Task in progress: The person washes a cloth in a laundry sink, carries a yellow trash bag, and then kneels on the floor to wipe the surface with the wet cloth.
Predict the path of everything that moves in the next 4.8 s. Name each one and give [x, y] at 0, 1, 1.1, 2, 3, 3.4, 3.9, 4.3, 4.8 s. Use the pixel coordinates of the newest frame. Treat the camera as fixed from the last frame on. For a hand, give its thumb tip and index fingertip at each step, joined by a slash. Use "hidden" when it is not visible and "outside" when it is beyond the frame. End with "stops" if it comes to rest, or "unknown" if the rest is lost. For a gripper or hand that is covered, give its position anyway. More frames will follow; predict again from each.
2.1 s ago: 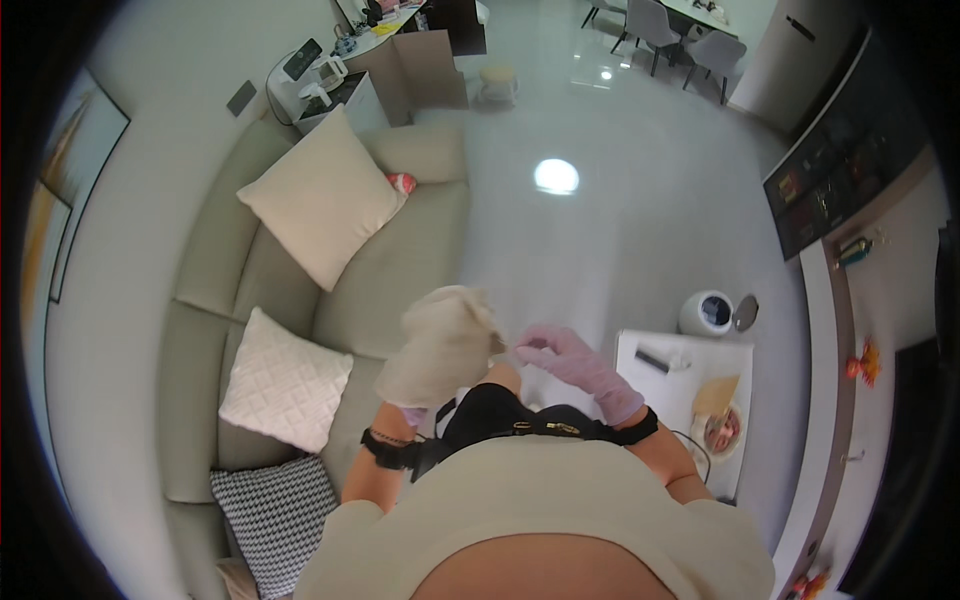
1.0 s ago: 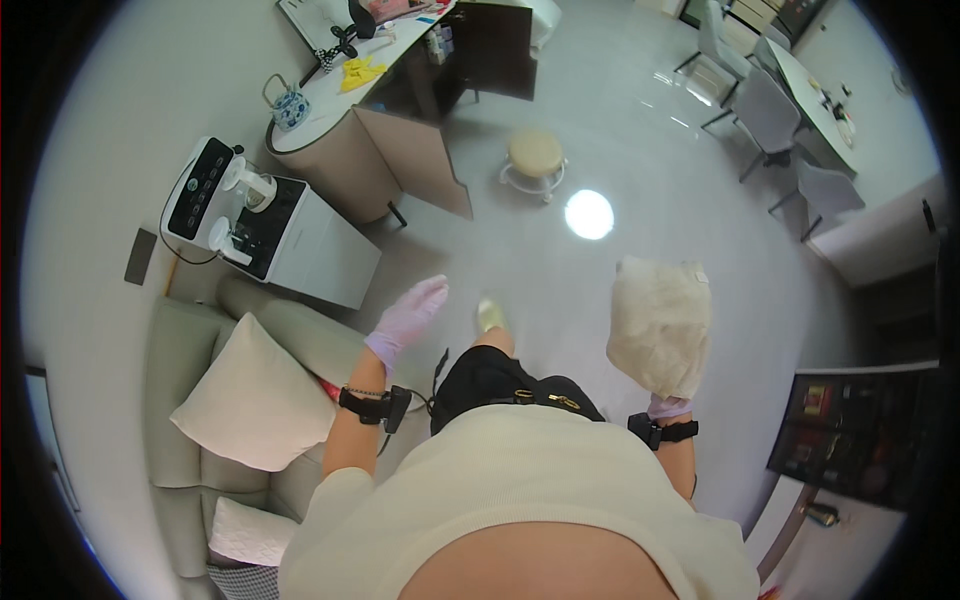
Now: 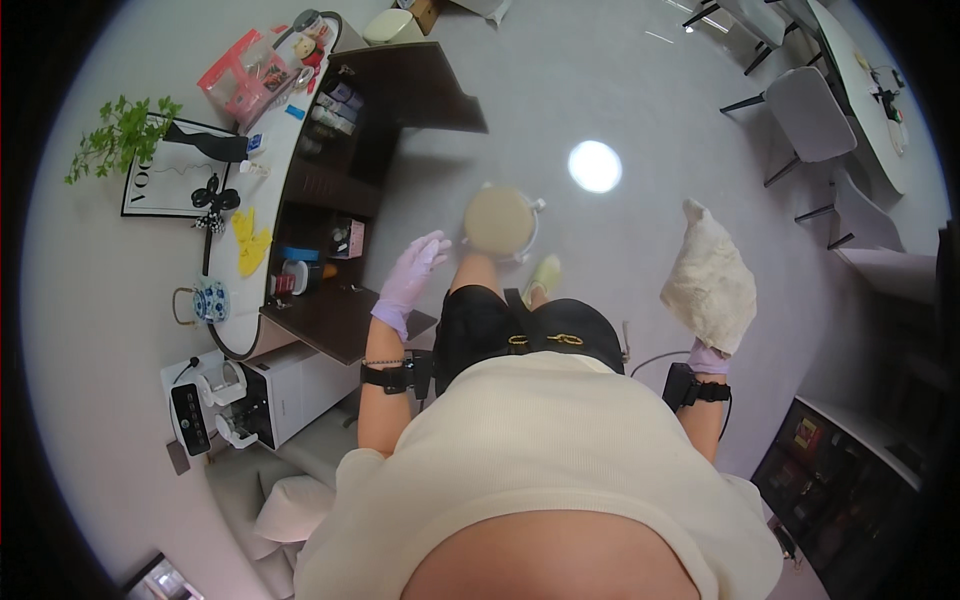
beige cloth: [710, 282] [736, 193] [733, 166] [721, 4] outside outside outside outside outside
left hand: [433, 241]/[441, 233] [514, 92]/[511, 100] [526, 67]/[523, 77] outside outside outside outside outside outside
right hand: [712, 286]/[729, 269] [734, 190]/[741, 176] [732, 175]/[738, 163] [720, 9]/[720, 6] outside outside outside outside outside

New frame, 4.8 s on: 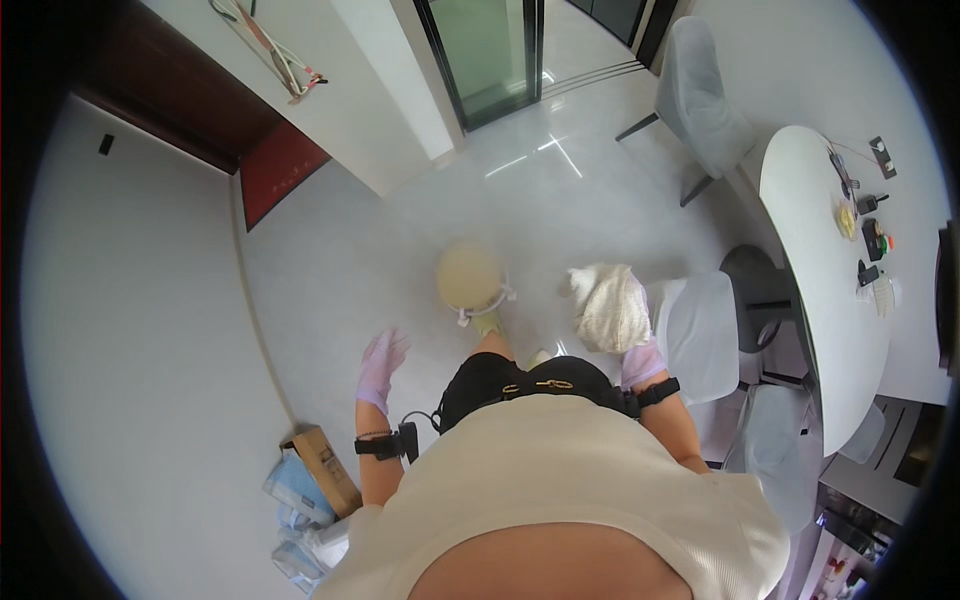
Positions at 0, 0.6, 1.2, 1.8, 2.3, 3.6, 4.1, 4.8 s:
beige cloth: [609, 306] [649, 225] [635, 186] [598, 205] [599, 176] outside outside outside
round beige rolling stool: [473, 280] [473, 280] [473, 280] [388, 218] [418, 205] outside outside outside
left hand: [373, 319]/[384, 319] [445, 145]/[449, 156] [456, 209]/[444, 213] [414, 234]/[406, 225] [425, 218]/[425, 217] [605, 8]/[596, 11] outside outside
right hand: [586, 296]/[588, 279] [643, 254]/[645, 242] [640, 208]/[650, 195] [588, 212]/[606, 198] [589, 180]/[603, 174] outside outside outside

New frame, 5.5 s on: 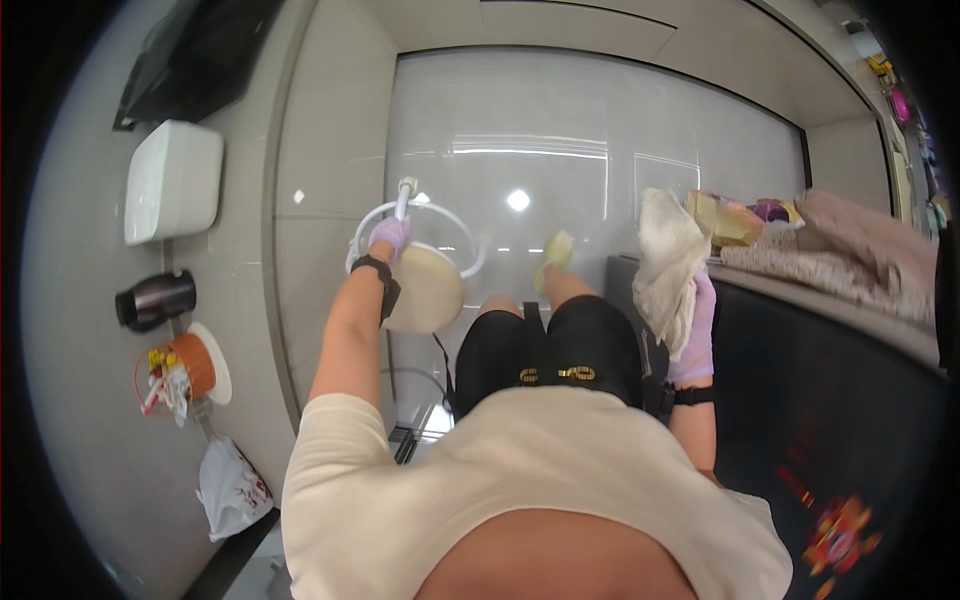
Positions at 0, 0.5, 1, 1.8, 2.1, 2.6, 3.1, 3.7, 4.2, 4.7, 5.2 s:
beige cloth: [669, 267] [622, 247] [602, 236] [590, 162] [569, 79] [688, 65] [754, 75] [805, 74] [838, 61] [872, 114] [867, 108]
left hand: [406, 215]/[396, 228] [431, 243]/[420, 255] [442, 269]/[433, 277] [528, 152]/[540, 166] [572, 74]/[574, 98] [696, 65]/[688, 85] [736, 24]/[728, 41] [813, 42]/[807, 52] [841, 55]/[837, 68] [873, 109]/[869, 117] [876, 109]/[874, 115]
right hand: [694, 260]/[671, 239] [652, 237]/[634, 242] [617, 227]/[618, 238] [574, 180]/[584, 177] [616, 70]/[596, 75] [695, 68]/[687, 75] [799, 134]/[789, 130] [821, 139]/[810, 147] [787, 132]/[779, 139] [823, 140]/[829, 160] [864, 117]/[864, 121]

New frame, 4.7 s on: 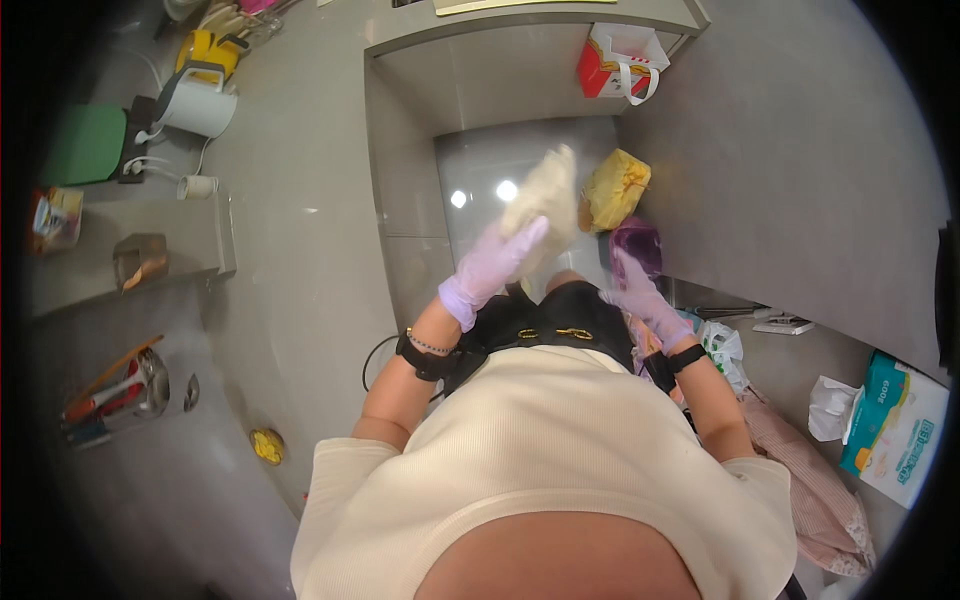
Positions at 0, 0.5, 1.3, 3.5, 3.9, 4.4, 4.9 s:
beige cloth: [543, 207] [501, 182] [529, 261] [659, 379] [681, 510] [701, 553] [760, 521]
yellow trash bag: [615, 189] [615, 189] [613, 191] [663, 462] [641, 566] [678, 581] [750, 551]
left hand: [538, 221]/[545, 207] [477, 133]/[487, 126] [497, 251]/[502, 261] [666, 372]/[658, 371] [696, 510]/[693, 504] [697, 560]/[697, 552] [769, 521]/[767, 513]
right hand: [602, 298]/[613, 255] [555, 232]/[566, 231] [629, 200]/[628, 196] [654, 475]/[647, 477] [645, 571]/[639, 571] [671, 595]/[667, 597] [752, 555]/[747, 557]

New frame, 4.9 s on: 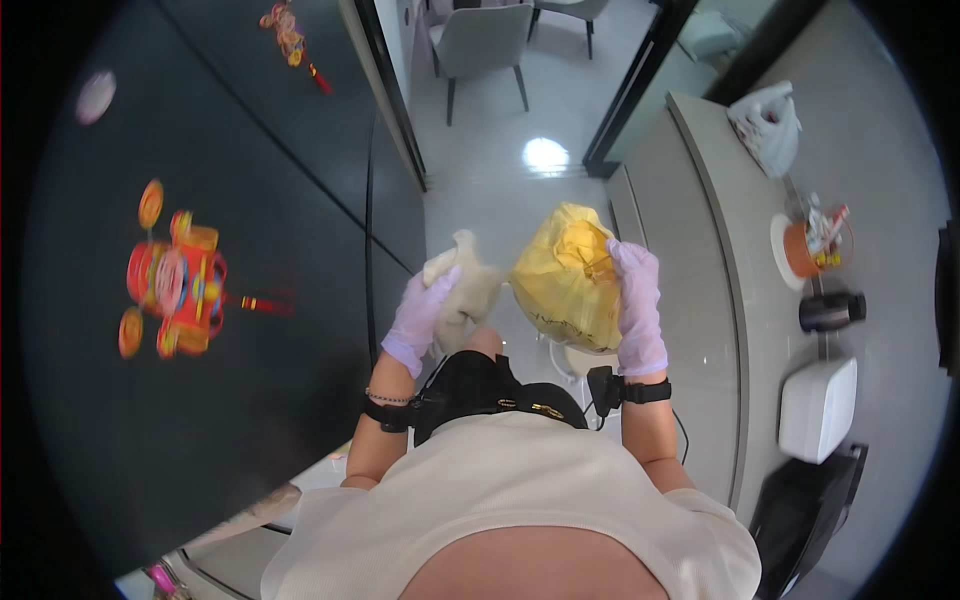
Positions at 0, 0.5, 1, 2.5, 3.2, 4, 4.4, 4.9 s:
beige cloth: [465, 291] [491, 89] [516, 7] outside [763, 46] [825, 127] [823, 142] [826, 147]
yellow trash bag: [570, 279] [550, 62] outside [727, 3] [795, 61] [855, 146] [850, 191] [838, 207]
left hand: [457, 269]/[463, 260] [495, 74]/[501, 79] outside/[518, 2] outside [770, 41]/[770, 47] [827, 123]/[823, 127] [827, 134]/[821, 133] [831, 140]/[826, 138]
right hand: [611, 240]/[612, 259] [594, 52]/[591, 70] outside/[570, 0] [746, 24]/[742, 27] [805, 92]/[803, 96] [848, 178]/[845, 180] [820, 205]/[815, 204] [806, 211]/[800, 211]

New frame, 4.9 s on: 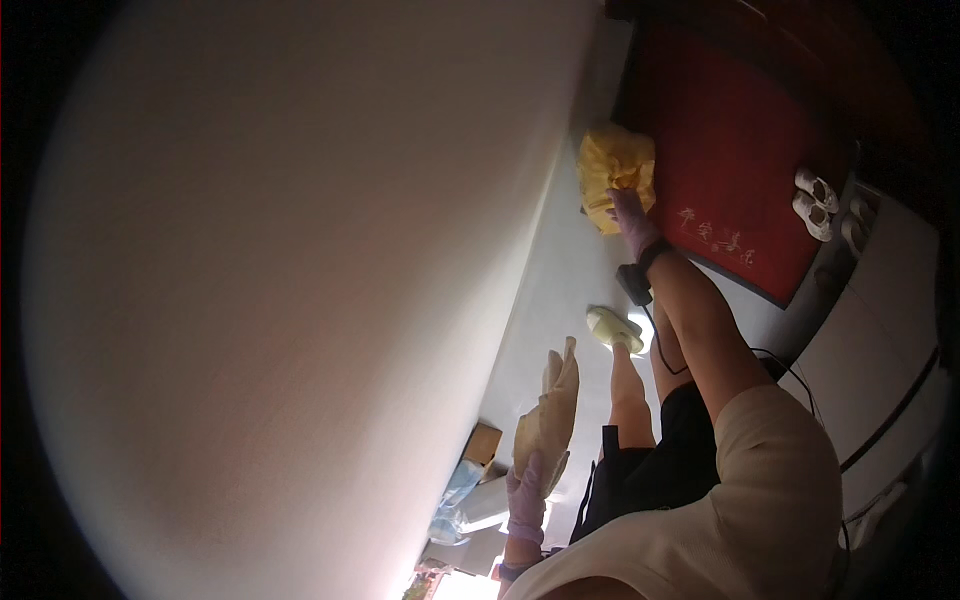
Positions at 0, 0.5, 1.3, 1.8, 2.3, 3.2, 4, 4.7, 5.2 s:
beige cloth: [549, 420] [521, 416] [608, 562] [640, 586] [693, 598] [834, 563] hidden hidden hidden
yellow trash bag: [615, 175] [528, 204] [528, 204] [528, 204] [528, 204] hidden hidden hidden hidden
left hand: [535, 458]/[537, 447] [498, 449]/[500, 432] [577, 568]/[586, 560] outside outside [854, 549]/[860, 540] unknown
right hand: [612, 184]/[617, 186] [637, 253]/[643, 235] [586, 518]/[594, 501] [631, 570]/[638, 564] [655, 598]/[665, 590] [827, 572]/[832, 569] unknown

